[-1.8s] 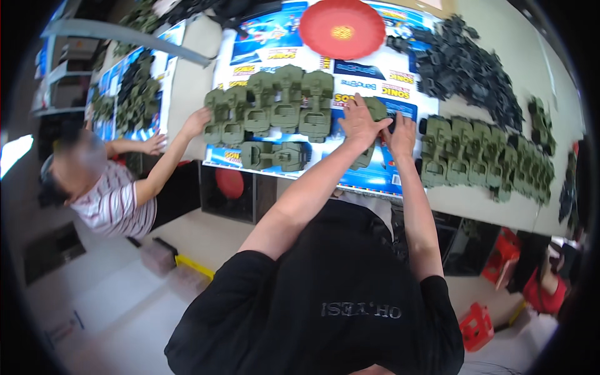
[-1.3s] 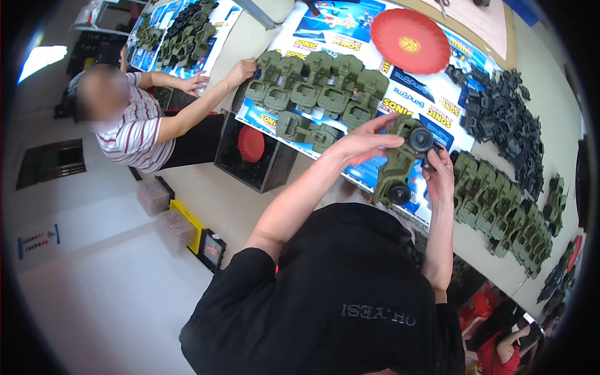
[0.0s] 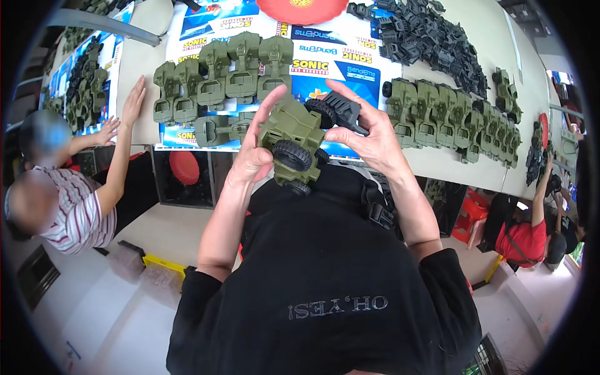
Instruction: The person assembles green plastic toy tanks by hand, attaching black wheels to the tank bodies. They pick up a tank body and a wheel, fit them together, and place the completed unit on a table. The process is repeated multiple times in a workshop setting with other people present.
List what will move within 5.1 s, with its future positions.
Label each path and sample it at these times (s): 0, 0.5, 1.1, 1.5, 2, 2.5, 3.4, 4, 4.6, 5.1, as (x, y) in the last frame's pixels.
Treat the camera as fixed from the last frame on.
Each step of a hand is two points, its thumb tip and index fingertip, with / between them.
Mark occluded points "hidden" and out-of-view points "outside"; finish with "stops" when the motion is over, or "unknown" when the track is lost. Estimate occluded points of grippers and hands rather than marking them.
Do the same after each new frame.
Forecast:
green toy jeep: (292, 142) (325, 147) (331, 120) (320, 126) (328, 128) (328, 126) (324, 136) (315, 137) (312, 159) (318, 155)
black plastic bumper piece: (345, 111) (352, 116) (400, 105) (376, 99) (389, 94) (357, 129) (362, 129) (352, 106) (353, 124) (362, 124)
left hand: (270, 158)/(284, 91) (321, 180)/(325, 110) (328, 140)/(333, 85) (315, 151)/(320, 87) (324, 157)/(324, 87) (347, 165)/(332, 95) (335, 161)/(342, 105) (336, 143)/(326, 93) (339, 175)/(333, 135) (350, 157)/(338, 124)
right hand: (325, 139)/(327, 86) (351, 124)/(348, 94) (422, 102)/(402, 86) (394, 89)/(375, 76) (398, 98)/(393, 71) (364, 131)/(356, 105) (351, 149)/(345, 112) (364, 128)/(359, 99) (371, 132)/(351, 122) (375, 128)/(358, 126)

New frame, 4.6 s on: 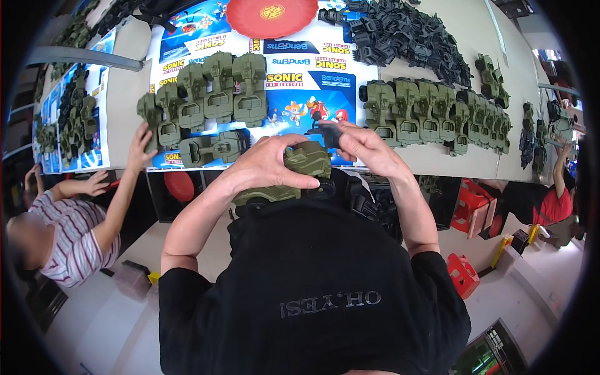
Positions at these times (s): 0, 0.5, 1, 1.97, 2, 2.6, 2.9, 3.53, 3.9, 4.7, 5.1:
green toy jeep: (289, 173) (293, 169) (298, 170) (307, 182) (307, 185) (293, 206) (282, 179) (292, 164) (280, 192) (291, 209) (274, 177)
black plastic bumper piece: (325, 134) (335, 133) (340, 137) (347, 170) (347, 173) (340, 208) (321, 146) (319, 129) (338, 167) (343, 197) (301, 147)
left hand: (315, 187)/(308, 146) (323, 169)/(311, 136) (330, 170)/(310, 141) (334, 200)/(316, 156) (333, 204)/(317, 157) (322, 228)/(315, 179) (304, 162)/(314, 131) (275, 120)/(309, 137) (303, 142)/(303, 161) (318, 165)/(323, 176) (304, 131)/(319, 151)
right hand: (343, 141)/(324, 132) (347, 137)/(333, 135) (348, 139)/(333, 126) (345, 118)/(317, 140) (341, 121)/(311, 143) (319, 158)/(295, 160) (332, 99)/(295, 114) (334, 88)/(303, 114) (350, 87)/(298, 124) (334, 132)/(301, 158) (335, 84)/(297, 95)

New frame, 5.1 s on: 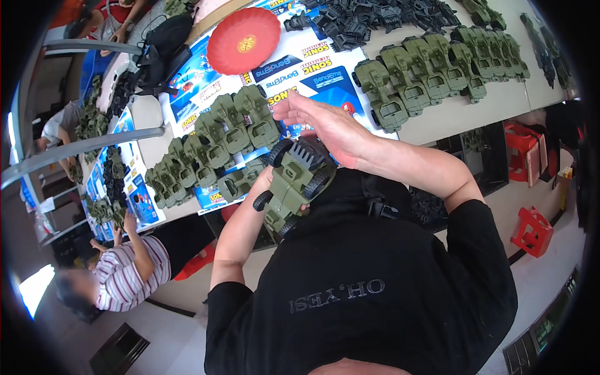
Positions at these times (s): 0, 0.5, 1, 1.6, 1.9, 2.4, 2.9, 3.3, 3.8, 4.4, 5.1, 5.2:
green toy jeep: (292, 187) (341, 124) (342, 106) (352, 88) (456, 59) (531, 109) (527, 63) (517, 56) (513, 52) (525, 58) stops
black plastic bumper piece: (307, 154) (348, 125) (356, 153) (343, 69) (451, 35) (538, 99) hidden hidden hidden hidden hidden hidden
green toy jeep with black bumper: (240, 180) (240, 180) (240, 180) (240, 180) (240, 180) (240, 180) (240, 180) (240, 180) (240, 180) (240, 180) (312, 154) (313, 154)
left hand: (304, 138)/(326, 151) (337, 153)/(304, 94) (347, 145)/(319, 107) (357, 110)/(343, 94) (381, 123)/(375, 93) (323, 119)/(321, 115) (333, 137)/(325, 130) (318, 138)/(314, 135) (355, 113)/(353, 108) (292, 140)/(289, 136) (310, 170)/(299, 142) (309, 171)/(294, 143)
right hand: (294, 90)/(276, 112) (366, 130)/(365, 96) (375, 158)/(381, 93) (357, 131)/(383, 84) (440, 89)/(470, 70) (518, 118)/(530, 121) (525, 80)/(531, 72) (517, 71)/(519, 61) (515, 66)/(520, 60) (430, 52)/(424, 44) (352, 132)/(354, 116) (337, 158)/(348, 138)

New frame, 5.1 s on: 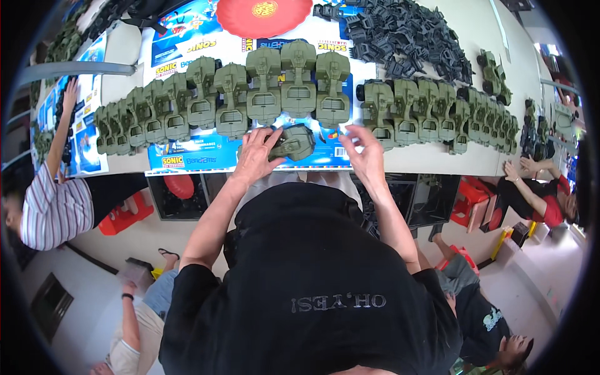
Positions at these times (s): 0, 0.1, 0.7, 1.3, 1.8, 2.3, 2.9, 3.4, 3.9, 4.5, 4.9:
green toy jeep with black bumper: (284, 143) (284, 143) (301, 141) (408, 118) (382, 112) (466, 139) (509, 175) (484, 163) (490, 161) (487, 162) (529, 156)
left hand: (281, 161)/(280, 130) (278, 162)/(274, 129) (274, 157)/(275, 129) (346, 102)/(353, 106) (341, 94)/(354, 99) (427, 152)/(417, 109) (408, 138)/(404, 128) (408, 132)/(404, 123) (415, 132)/(414, 123) (407, 140)/(407, 129) (393, 141)/(393, 131)
right hand: (340, 142)/(346, 127) (313, 158)/(328, 142) (311, 168)/(315, 141) (374, 162)/(386, 120) (385, 179)/(399, 124) (423, 160)/(441, 134) (500, 182)/(501, 178) (474, 169)/(473, 167) (477, 154)/(481, 171) (476, 157)/(477, 168) (515, 163)/(523, 165)

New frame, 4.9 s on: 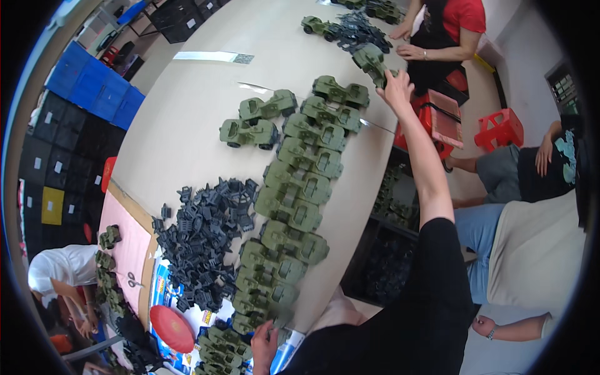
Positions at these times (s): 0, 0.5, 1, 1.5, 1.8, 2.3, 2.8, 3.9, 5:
green toy jeep with black bumper: (373, 66) (343, 76) (352, 71) stops
green toy jeep with black bumper: (331, 113) (331, 113) (331, 113) (331, 113) (331, 113) (331, 113) (331, 113) (330, 112) (345, 203)
left hand: (277, 331)/(271, 323) (266, 311)/(263, 305) (268, 319)/(262, 311) (272, 324)/(265, 316) (280, 332)/(276, 323) (290, 341)/(289, 331) (275, 323)/(275, 312) (285, 266)/(285, 257) (251, 204)/(252, 192)
right hand: (383, 90)/(387, 73) (359, 88)/(354, 77) (347, 22)/(354, 9) outside outside outside outside (330, 118)/(338, 105) (345, 191)/(363, 197)

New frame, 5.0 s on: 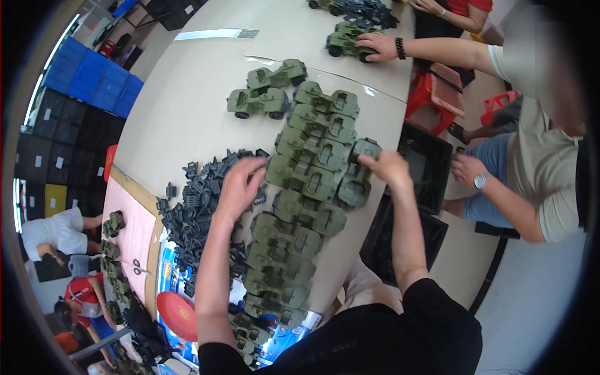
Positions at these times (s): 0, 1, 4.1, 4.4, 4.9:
green toy jeep with black bumper: (257, 102) (241, 122) (235, 125) stops
green toy jeep with black bumper: (277, 76) (250, 90) (242, 103) stops
left hand: (263, 173)/(264, 161) (230, 127)/(242, 105) (282, 61)/(260, 54) (279, 62)/(259, 53) (275, 64)/(256, 56)
right hand: (360, 158)/(377, 165) (251, 102)/(257, 86) (397, 71)/(382, 77) (401, 98)/(403, 103) (406, 100)/(405, 104)

